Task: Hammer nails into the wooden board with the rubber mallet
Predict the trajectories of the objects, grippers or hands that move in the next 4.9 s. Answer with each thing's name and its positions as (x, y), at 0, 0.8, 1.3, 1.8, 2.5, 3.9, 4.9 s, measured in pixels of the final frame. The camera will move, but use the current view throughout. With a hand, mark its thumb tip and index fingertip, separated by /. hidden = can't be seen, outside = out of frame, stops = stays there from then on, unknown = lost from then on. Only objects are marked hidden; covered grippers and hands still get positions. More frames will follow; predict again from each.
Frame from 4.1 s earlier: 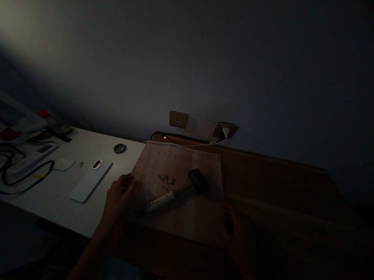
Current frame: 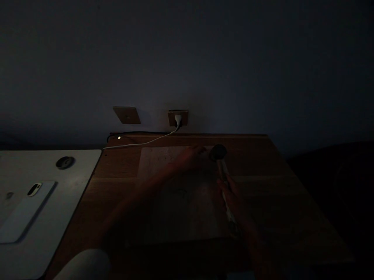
rubber mallet with pale handle: (224, 187) (228, 193) (224, 189) (219, 178) (215, 187) (216, 183) (208, 180)
left hand: (202, 163)/(207, 154) (199, 168)/(203, 167) (197, 157)/(201, 155) (196, 158)/(201, 157) (195, 159)/(200, 149) (189, 157)/(193, 156) (190, 157)/(196, 155)
right hand: (216, 178)/(215, 178) (219, 183)/(219, 183) (215, 180)/(214, 182) (212, 169)/(210, 168) (207, 179)/(207, 176) (209, 176)/(208, 173) (201, 174)/(200, 168)

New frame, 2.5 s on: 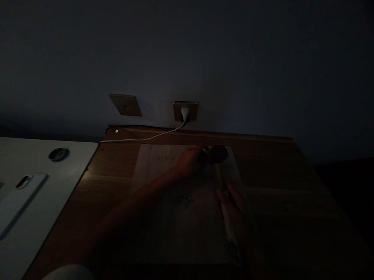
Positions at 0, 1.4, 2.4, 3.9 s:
rubber mallet with pale handle: (224, 198) (226, 196) (216, 192) (214, 195)
small metal nail: hidden (192, 197) (192, 197) (193, 159)
left hand: (201, 162)/(209, 151) (195, 159)/(200, 158) (196, 159)/(203, 157) (193, 167)/(193, 162)
right hand: (215, 189)/(215, 184) (219, 187)/(217, 181) (209, 184)/(207, 174) (206, 186)/(205, 186)

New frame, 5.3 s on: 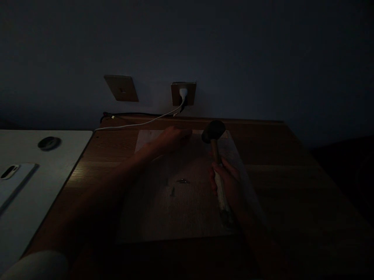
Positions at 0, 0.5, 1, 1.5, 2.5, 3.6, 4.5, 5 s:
rubber mallet with pale handle: (218, 171) (216, 172) (207, 171) (206, 172) (205, 172) (207, 172) (204, 165) (197, 170)
small metal nail: (181, 181) (181, 181) (181, 181) (181, 181) (181, 181) (184, 142) (180, 139) (182, 137)
left hand: (183, 140)/(186, 142) (186, 142)/(189, 141) (188, 144)/(192, 132) (188, 143)/(193, 131) (187, 142)/(193, 132) (180, 149)/(186, 149) (177, 143)/(180, 142) (178, 144)/(182, 132)
right hand: (210, 161)/(207, 155) (209, 163)/(206, 158) (199, 163)/(197, 164) (198, 165)/(198, 170) (196, 166)/(196, 169) (200, 165)/(201, 171) (195, 157)/(194, 154) (188, 162)/(189, 166)

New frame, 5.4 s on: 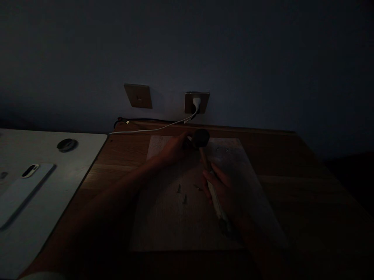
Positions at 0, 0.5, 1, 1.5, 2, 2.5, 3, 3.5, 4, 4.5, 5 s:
rubber mallet with pale handle: (210, 177) (213, 176) (221, 177) (219, 176) (216, 177) (213, 176) (203, 177) stops
small metal nail: (179, 189) (179, 189) (179, 189) (179, 189) (179, 189) (179, 189) (179, 189) (179, 189) (179, 189) (179, 168) (179, 149)
small metal nail: (198, 188) (196, 176) (195, 164) (194, 152) (186, 144) (186, 145) (186, 145) (184, 146) (185, 145) hidden hidden
small metal nail: (193, 144) (196, 146) (200, 148) hidden hidden hidden hidden hidden hidden hidden hidden
left hand: (189, 149)/(194, 137) (189, 159)/(196, 150) (201, 184)/(211, 178) (187, 165)/(193, 165) (181, 147)/(186, 145) (182, 149)/(186, 148) (183, 151)/(188, 138) (182, 149)/(187, 135) (182, 149)/(187, 134) unknown
right hand: (201, 169)/(201, 175) (206, 168)/(204, 171) (213, 166)/(211, 160) (212, 166)/(210, 167) (208, 167)/(209, 171) (205, 169)/(204, 173) (195, 170)/(193, 173) (194, 171)/(195, 176) (194, 171)/(195, 175) (194, 171)/(194, 172) (194, 171)/(195, 176)

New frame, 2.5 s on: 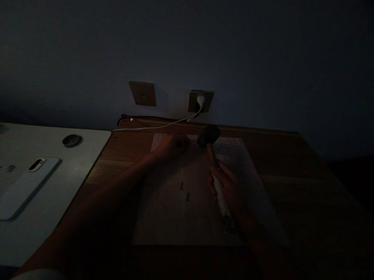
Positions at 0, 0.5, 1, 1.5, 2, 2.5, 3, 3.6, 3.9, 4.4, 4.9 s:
rubber mallet with pale handle: (216, 174) (206, 175) (205, 175) (205, 174) (206, 175) (205, 175) (205, 175) (197, 172) (196, 173) (195, 173) (201, 170)
small metal nail: (182, 186) (182, 186) (182, 186) (182, 186) (182, 165) (182, 147) (181, 143) (181, 141) (181, 142) (180, 142) (179, 147)
left hand: (185, 147)/(188, 146) (186, 149)/(191, 137) (185, 147)/(190, 134) (185, 147)/(190, 133) unknown
right hand: (208, 166)/(207, 171) (198, 168)/(196, 170) (197, 168)/(198, 174) (197, 169)/(198, 172) (198, 169)/(197, 170) (197, 169)/(198, 174) (198, 170)/(198, 173) (189, 165)/(189, 168) (187, 167)/(187, 170) (187, 167)/(187, 169) (195, 164)/(191, 159)

